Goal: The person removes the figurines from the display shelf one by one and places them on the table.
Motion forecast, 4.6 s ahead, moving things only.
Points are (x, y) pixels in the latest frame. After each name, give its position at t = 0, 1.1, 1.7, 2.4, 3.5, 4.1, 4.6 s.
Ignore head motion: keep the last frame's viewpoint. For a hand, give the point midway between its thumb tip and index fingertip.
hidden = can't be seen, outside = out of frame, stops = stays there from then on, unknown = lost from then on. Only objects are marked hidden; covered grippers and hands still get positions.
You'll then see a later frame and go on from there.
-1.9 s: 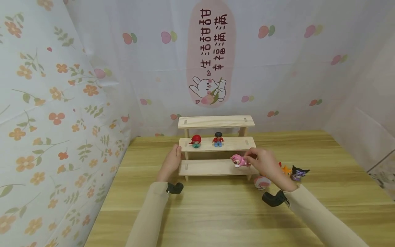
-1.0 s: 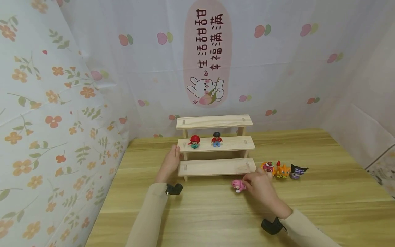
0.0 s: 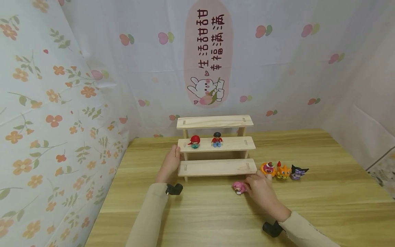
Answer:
figurine with dark cap, red jacket and blue trousers: (217, 140) (217, 140) (217, 140) (216, 140) (218, 143) (221, 157) (222, 175)
right hand: (247, 185) (239, 165) (231, 148) (219, 134) (220, 139) (222, 154) (223, 172)

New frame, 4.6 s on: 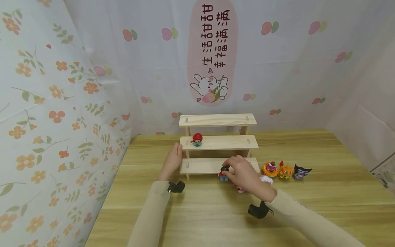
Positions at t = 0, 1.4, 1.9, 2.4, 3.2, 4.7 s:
figurine with dark cap, red jacket and blue trousers: (224, 174) (224, 184) stops
right hand: (225, 171) (225, 182) (221, 176) (214, 164) (202, 138) (200, 143)

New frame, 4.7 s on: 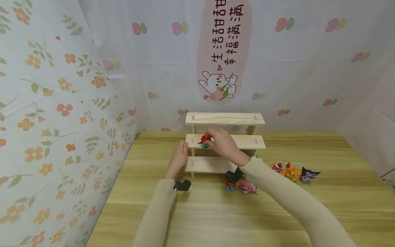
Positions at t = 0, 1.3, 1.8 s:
red-haired mermaid figurine: (205, 141) (212, 171) (213, 182)
right hand: (207, 141) (215, 173) (216, 184)

